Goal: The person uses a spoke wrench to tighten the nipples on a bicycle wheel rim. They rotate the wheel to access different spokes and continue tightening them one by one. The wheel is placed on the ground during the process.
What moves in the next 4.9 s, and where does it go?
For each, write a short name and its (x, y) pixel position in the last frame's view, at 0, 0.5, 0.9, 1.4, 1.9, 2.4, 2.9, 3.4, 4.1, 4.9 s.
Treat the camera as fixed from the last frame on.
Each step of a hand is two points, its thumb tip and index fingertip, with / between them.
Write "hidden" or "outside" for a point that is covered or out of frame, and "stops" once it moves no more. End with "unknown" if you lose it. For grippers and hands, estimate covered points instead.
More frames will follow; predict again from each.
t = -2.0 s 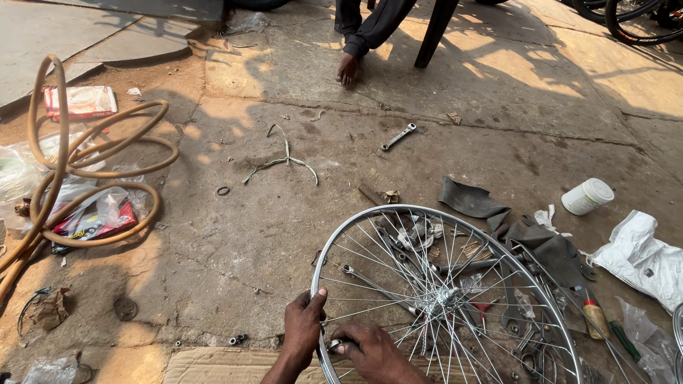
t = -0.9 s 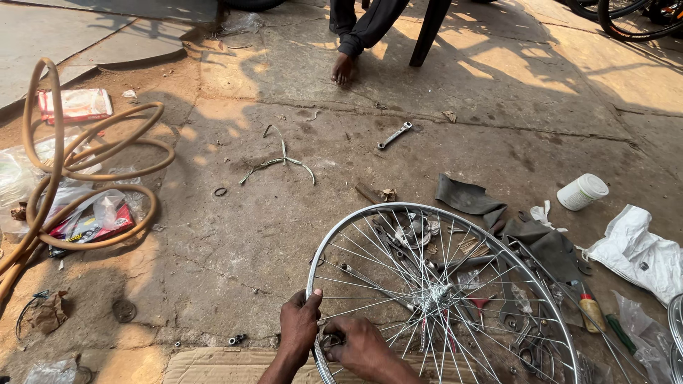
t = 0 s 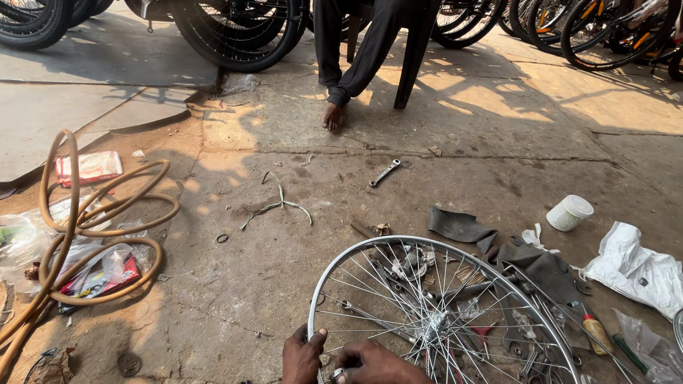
small round metal spoke wrench: (337, 374) (341, 376) (344, 377) (318, 371) (327, 380) (335, 360) (339, 342) (355, 367) (341, 377) (342, 374)
left hand: (323, 329)/(321, 332) (323, 332)/(319, 332) (331, 336)/(322, 335) (319, 331)/(313, 327) (320, 330)/(312, 328) (323, 331)/(330, 345) (330, 328)/(328, 333) (328, 334)/(322, 340) (332, 337)/(325, 341) (333, 340)/(323, 339)
right hand: (341, 379)/(341, 370) (329, 372)/(338, 373) (349, 361)/(352, 356) (321, 374)/(328, 368) outside/(326, 375) (346, 362)/(342, 355) (348, 340)/(339, 332) (367, 367)/(354, 363) outside/(344, 376) (352, 377)/(344, 370)

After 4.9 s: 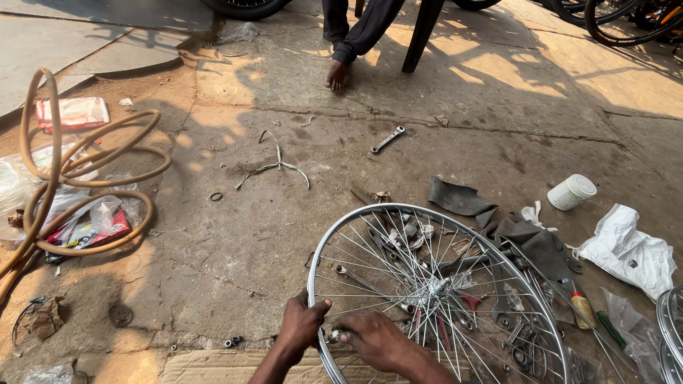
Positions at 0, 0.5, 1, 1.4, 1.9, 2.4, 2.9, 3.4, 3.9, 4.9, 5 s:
small round metal spoke wrench: (334, 336) (312, 334) (320, 333) (316, 334) (342, 353) (328, 354) (330, 341) (352, 355) (335, 355) (342, 327) (340, 326)
left hand: (327, 303)/(316, 301) (316, 294)/(303, 289) (315, 288)/(306, 287) (315, 292)/(305, 292) (306, 293)/(306, 300) (309, 290)/(305, 293) (311, 293)/(312, 300) (320, 294)/(320, 303) (319, 289)/(322, 300) (336, 301)/(333, 308) (333, 299)/(326, 303)
right hand: (344, 339)/(337, 333) (317, 343)/(316, 339) (336, 342)/(335, 330) (321, 349)/(321, 343) (343, 361)/(339, 354) (330, 369)/(327, 351) (336, 346)/(336, 341) (352, 362)/(347, 358) (335, 357)/(341, 360) (357, 329)/(348, 325) (356, 327)/(344, 322)

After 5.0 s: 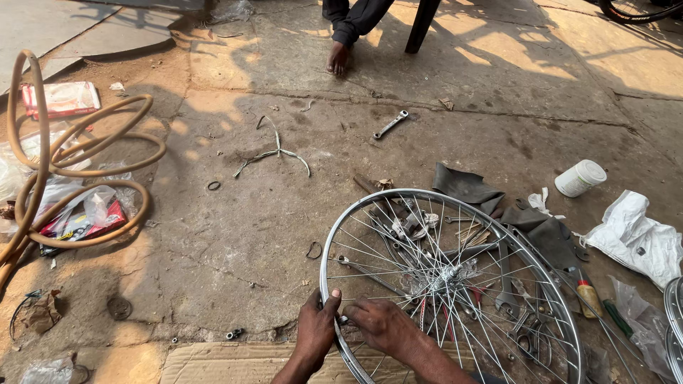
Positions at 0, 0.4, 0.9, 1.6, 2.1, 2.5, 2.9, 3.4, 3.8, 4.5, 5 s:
small round metal spoke wrench: (344, 319) (356, 310) (353, 336) (325, 327) (329, 326) (325, 326) (329, 326) (324, 322) (334, 305) (335, 341) (333, 322)
left hand: (336, 292)/(329, 295) (336, 283)/(335, 291) (346, 299)/(336, 306) (308, 283)/(319, 305) (308, 278)/(318, 305) (306, 278)/(318, 301) (316, 279)/(321, 295) (312, 283)/(318, 300) (315, 284)/(319, 299) (316, 285)/(321, 303) (324, 292)/(326, 305)
right hand: (360, 320)/(348, 315) (362, 319)/(361, 313) (355, 337)/(351, 335) (340, 336)/(332, 324) (333, 337)/(338, 329) (344, 325)/(331, 315) (330, 338)/(326, 326) (331, 332)/(330, 313) (346, 302)/(337, 297) (345, 351)/(343, 345) (347, 320)/(342, 323)

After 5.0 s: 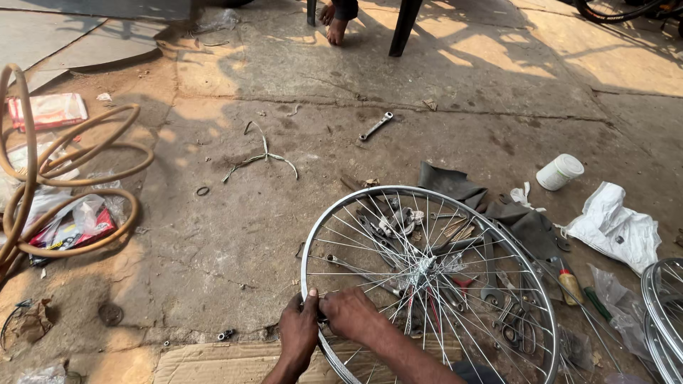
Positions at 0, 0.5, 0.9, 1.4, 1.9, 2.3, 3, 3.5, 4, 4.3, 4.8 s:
silver spoked bicycle wheel: (422, 272) (420, 270) (420, 268) (419, 271) (421, 271) (414, 291) (415, 288) stops
small round metal spoke wrench: (322, 318) (321, 307) (356, 293) (336, 336) (338, 329) (302, 312) (304, 312) (331, 324) (309, 327) (308, 326) (344, 300)
left hand: (312, 289)/(315, 302) (307, 284)/(316, 295) (307, 281)/(314, 294) (308, 283)/(311, 297) (326, 302)/(307, 296) (293, 273)/(294, 281) (287, 283)/(293, 291) (301, 283)/(297, 282) (300, 279)/(297, 283) stops
right hand: (335, 315)/(332, 319) (329, 309)/(325, 299) (358, 298)/(358, 294) (333, 334)/(331, 332) (344, 340)/(337, 327) (319, 316)/(316, 310) (316, 313)/(310, 297) (340, 321)/(337, 319) (308, 335)/(313, 321) (318, 324)/(317, 323) (344, 315)/(347, 311)

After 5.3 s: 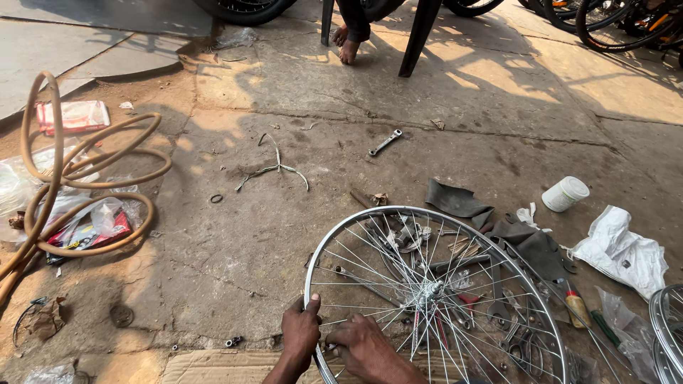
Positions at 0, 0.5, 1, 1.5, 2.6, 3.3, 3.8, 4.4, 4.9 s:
small round metal spoke wrench: (332, 348) (328, 345) (320, 346) (319, 342) (329, 341) (330, 341) (330, 324) (358, 288) (342, 341)
left hand: (316, 295)/(318, 306) (314, 292)/(317, 302) (301, 292)/(301, 295) (304, 292)/(306, 297) (313, 291)/(314, 301) (314, 290)/(318, 299) (321, 300)/(327, 309) (316, 293)/(320, 306) (321, 292)/(324, 307)
right hand: (336, 351)/(333, 346) (329, 350)/(330, 346) (340, 339)/(322, 320) (323, 349)/(317, 333) (345, 338)/(329, 335) (338, 360)/(334, 347) (350, 322)/(340, 318) (358, 294)/(357, 294) (339, 338)/(337, 338)

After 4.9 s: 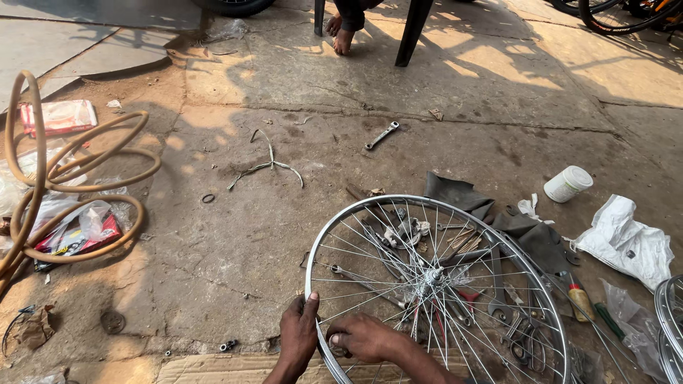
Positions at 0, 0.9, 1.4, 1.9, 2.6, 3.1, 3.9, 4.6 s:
silver spoked bicycle wheel: (427, 284) (426, 304) (424, 303) (426, 301) (423, 301) (424, 299) (423, 297) (424, 288)
small round metal spoke wrench: (337, 345) (307, 319) (309, 321) (342, 334) (319, 345) (337, 334) (323, 361) (321, 325)
left hand: (315, 293)/(319, 309) (292, 282)/(302, 305) (292, 287)/(298, 300) (295, 287)/(302, 300) (307, 289)/(308, 299) (303, 285)/(304, 292) (304, 292)/(302, 297) (305, 290)/(308, 298)
right hand: (334, 341)/(332, 341) (313, 334)/(309, 313) (319, 327)/(323, 321) (349, 332)/(344, 327) (319, 359)/(318, 334) (335, 341)/(337, 334) (327, 368)/(324, 356) (318, 339)/(318, 315)

